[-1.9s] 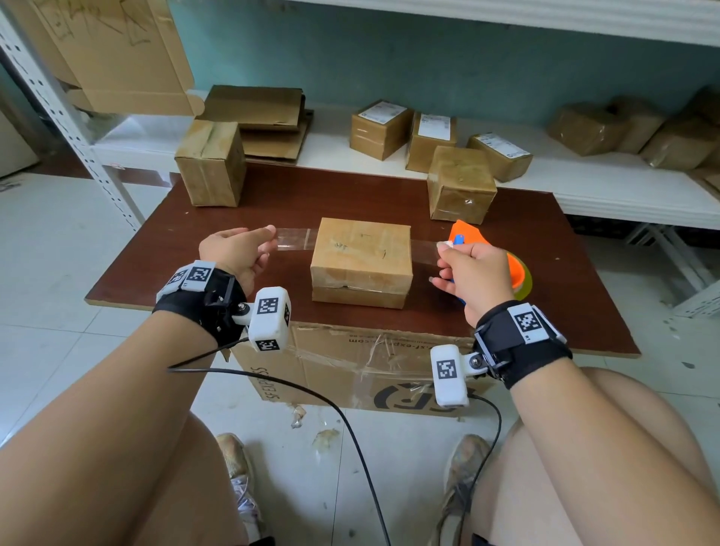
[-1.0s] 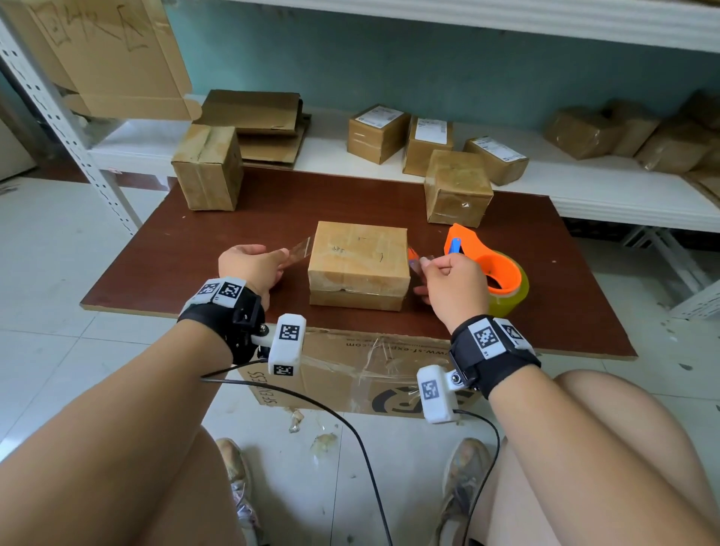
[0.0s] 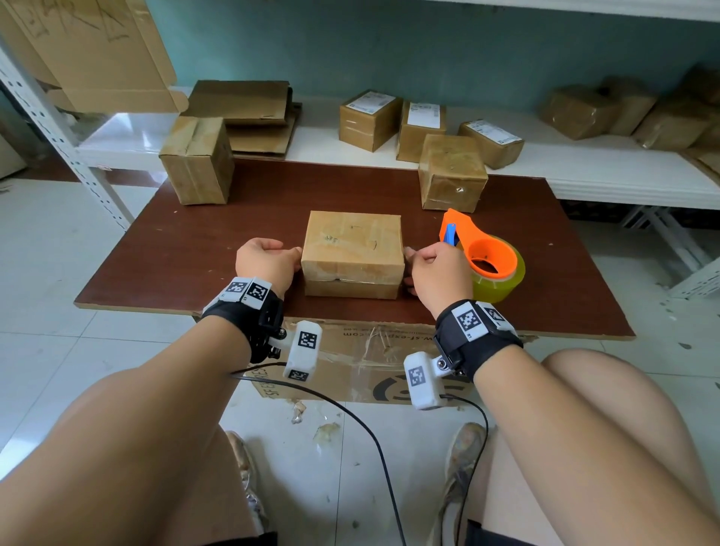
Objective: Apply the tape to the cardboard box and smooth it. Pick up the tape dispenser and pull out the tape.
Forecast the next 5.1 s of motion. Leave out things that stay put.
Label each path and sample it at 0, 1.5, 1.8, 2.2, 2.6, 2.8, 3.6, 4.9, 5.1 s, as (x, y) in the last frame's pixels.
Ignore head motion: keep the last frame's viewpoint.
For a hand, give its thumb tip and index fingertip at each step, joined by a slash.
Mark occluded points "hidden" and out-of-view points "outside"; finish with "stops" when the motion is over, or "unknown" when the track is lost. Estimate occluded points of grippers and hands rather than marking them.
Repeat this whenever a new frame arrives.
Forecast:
small brown cardboard box: (353, 253) (354, 252) (354, 252) (354, 252) (357, 255) (356, 257) (380, 257) (392, 279) (392, 279)
orange and blue tape dispenser: (484, 256) (484, 256) (484, 256) (484, 256) (484, 256) (484, 256) (484, 256) (476, 245) (459, 225)
left hand: (297, 244)/(281, 242) (297, 248)/(295, 245) (296, 250)/(299, 247) (299, 252)/(300, 246) (295, 251)/(299, 245) (292, 252)/(296, 247) (341, 241)/(333, 227) (381, 227)/(388, 217) (393, 217)/(391, 210)
right hand: (407, 247)/(406, 260) (401, 249)/(402, 260) (402, 249)/(399, 261) (405, 252)/(402, 262) (409, 257)/(408, 260) (421, 260)/(409, 260) (385, 258)/(394, 253) (472, 244)/(480, 271) (473, 224)/(456, 237)

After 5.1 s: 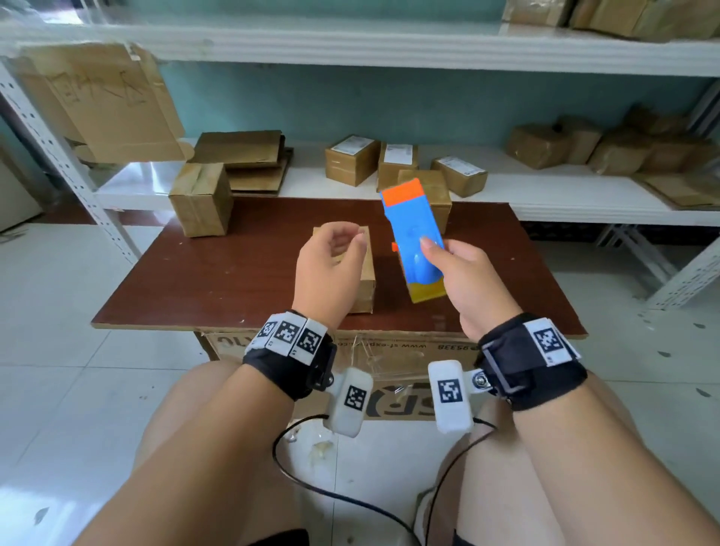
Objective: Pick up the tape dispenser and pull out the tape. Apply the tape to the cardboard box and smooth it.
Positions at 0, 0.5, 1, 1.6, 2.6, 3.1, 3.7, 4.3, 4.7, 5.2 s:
orange and blue tape dispenser: (415, 240) (360, 223) (383, 233) (390, 256) (371, 288) (368, 284) (409, 295) (438, 281) (430, 269) (430, 280)
strip of clear tape: hidden hidden hidden hidden hidden hidden (307, 245) (353, 229) (399, 273) (370, 279)
left hand: (359, 235)/(358, 230) (307, 198)/(353, 226) (327, 207)/(362, 236) (317, 201)/(357, 226) (331, 250)/(340, 250) (324, 251)/(333, 249) (252, 208)/(255, 205) (296, 209)/(291, 207) (393, 261)/(386, 257) (320, 225)/(321, 224)
right hand: (424, 239)/(413, 250) (393, 213)/(361, 211) (407, 209)/(377, 226) (390, 225)/(394, 267) (361, 276)/(383, 310) (363, 274)/(410, 299) (408, 295)/(454, 307) (430, 273)/(462, 299) (419, 262)/(446, 289) (406, 245)/(437, 250)

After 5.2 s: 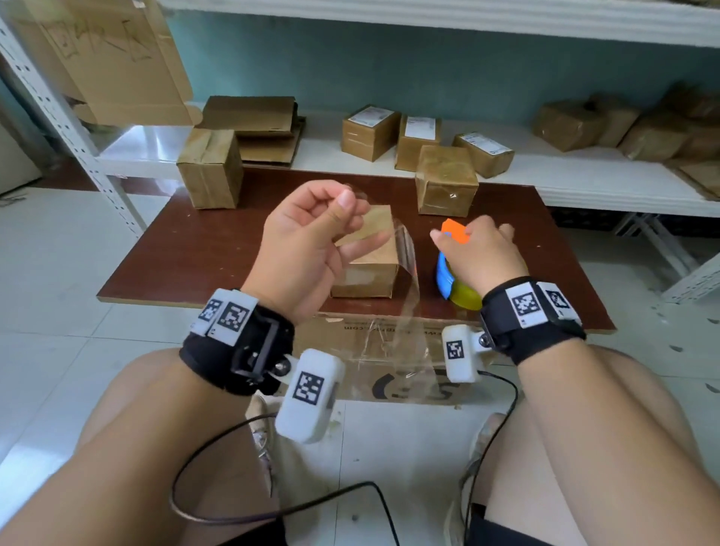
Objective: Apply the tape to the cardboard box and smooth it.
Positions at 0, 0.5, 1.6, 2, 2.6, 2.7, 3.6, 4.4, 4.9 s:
orange and blue tape dispenser: (459, 267) (529, 263) stops
strip of clear tape: (405, 265) (376, 237) (343, 198) (334, 195) (361, 203) (362, 205) (362, 225) stops
left hand: (353, 202)/(354, 201) (336, 186)/(338, 188) (234, 150)/(234, 152) (249, 166)/(247, 164) (279, 184)/(281, 184) (277, 191)/(277, 192) (285, 220)/(283, 220) (288, 226)/(283, 228) (293, 238)/(290, 240)
right hand: (434, 228)/(465, 234) (378, 283)/(386, 265) (433, 232)/(438, 236) (414, 221)/(416, 227) (444, 206)/(445, 213) (442, 203)/(444, 209) (442, 215)/(441, 222) (437, 225)/(438, 229) (425, 224)/(430, 238)

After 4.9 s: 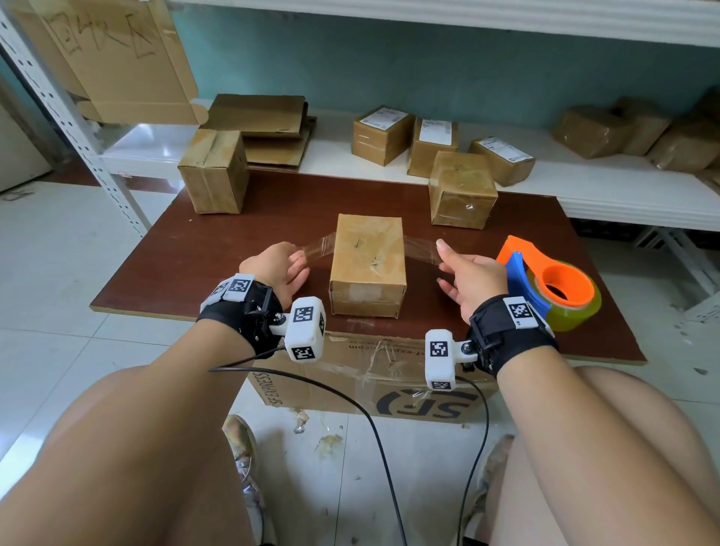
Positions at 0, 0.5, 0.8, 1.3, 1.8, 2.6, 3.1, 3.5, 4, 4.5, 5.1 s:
small brown cardboard box: (368, 265) (368, 265) (368, 265) (368, 265) (370, 265) (378, 268) (396, 239) (400, 230) (400, 222) (394, 224) (403, 231)
strip of clear tape: (369, 243) (370, 243) (371, 244) (370, 245) (370, 245) (377, 247) (391, 225) (398, 221) (398, 219) (393, 222) (402, 227)
left hand: (297, 250)/(294, 252) (309, 255)/(311, 257) (316, 257)/(313, 256) (325, 257)/(314, 260) (331, 257)/(323, 260) (333, 270)/(337, 268) (361, 260)/(352, 256) (364, 255)/(343, 244) (364, 241)/(342, 239) (348, 220)/(328, 236) (339, 211)/(368, 245)
right hand: (439, 239)/(444, 255) (432, 248)/(438, 265) (427, 254)/(431, 268) (419, 253)/(427, 272) (414, 253)/(421, 277) (414, 257)/(419, 272) (443, 217)/(440, 241) (450, 218)/(442, 229) (447, 221)/(438, 217) (435, 222)/(435, 223) (452, 219)/(441, 212)

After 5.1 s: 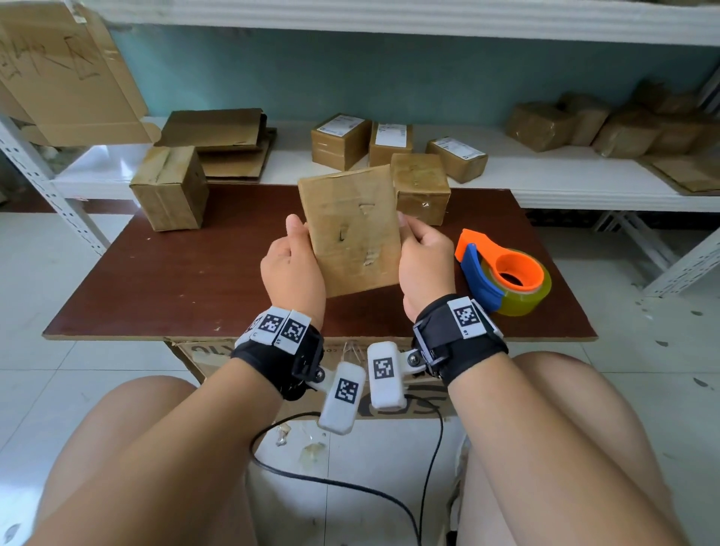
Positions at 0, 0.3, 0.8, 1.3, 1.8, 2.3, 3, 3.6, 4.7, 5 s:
small brown cardboard box: (352, 231) (344, 232) (358, 253) (353, 256) (357, 259) (353, 250) (355, 273) (347, 268) (358, 255) (352, 262)
left hand: (288, 217)/(320, 248) (287, 220)/(324, 245) (337, 232)/(335, 276) (324, 234)/(305, 263) (337, 238)/(306, 276) (351, 237)/(316, 257) (359, 249)/(328, 269) (335, 234)/(316, 262) (366, 275)/(333, 196) (362, 282)/(350, 215)
right hand: (400, 216)/(389, 211) (392, 209)/(373, 219) (352, 243)/(382, 218) (345, 238)/(383, 209) (360, 227)/(408, 198) (369, 226)/(403, 196) (362, 241)/(405, 225) (356, 254)/(392, 235) (361, 242)/(383, 252) (365, 235)/(375, 262)

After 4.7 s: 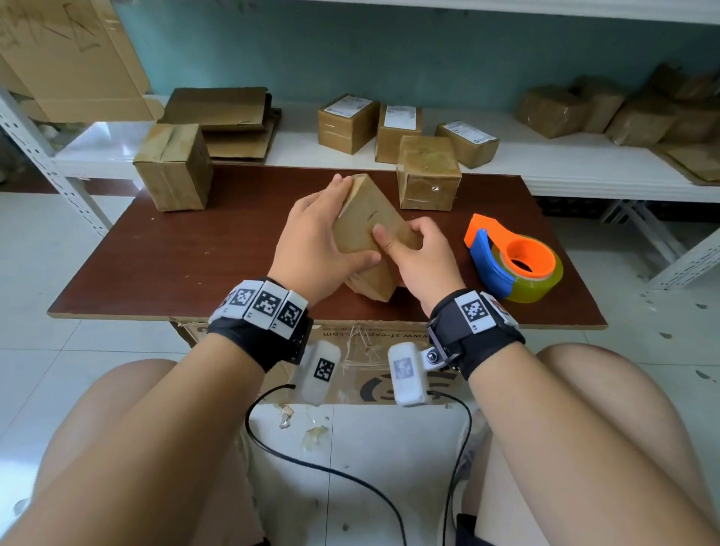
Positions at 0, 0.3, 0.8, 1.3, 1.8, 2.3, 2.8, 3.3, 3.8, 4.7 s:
small brown cardboard box: (368, 238) (361, 244) (354, 236) (360, 224) (352, 228) (371, 236) (378, 234) (361, 262) (369, 264) (376, 269)
left hand: (377, 257)/(344, 176) (372, 264)/(361, 195) (372, 253)/(329, 194) (338, 216)/(315, 196) (325, 198)/(313, 230) (371, 227)/(330, 272) (350, 212)/(334, 273) (346, 238)/(314, 232) (337, 222)/(321, 230) (333, 228)/(336, 255)
right hand: (372, 224)/(394, 235) (376, 216)/(385, 245) (378, 205)/(388, 244) (377, 215)/(401, 224) (369, 221)/(408, 189) (397, 206)/(418, 180) (380, 209)/(420, 182) (349, 238)/(387, 227) (367, 229)/(397, 213) (348, 239)/(394, 225)

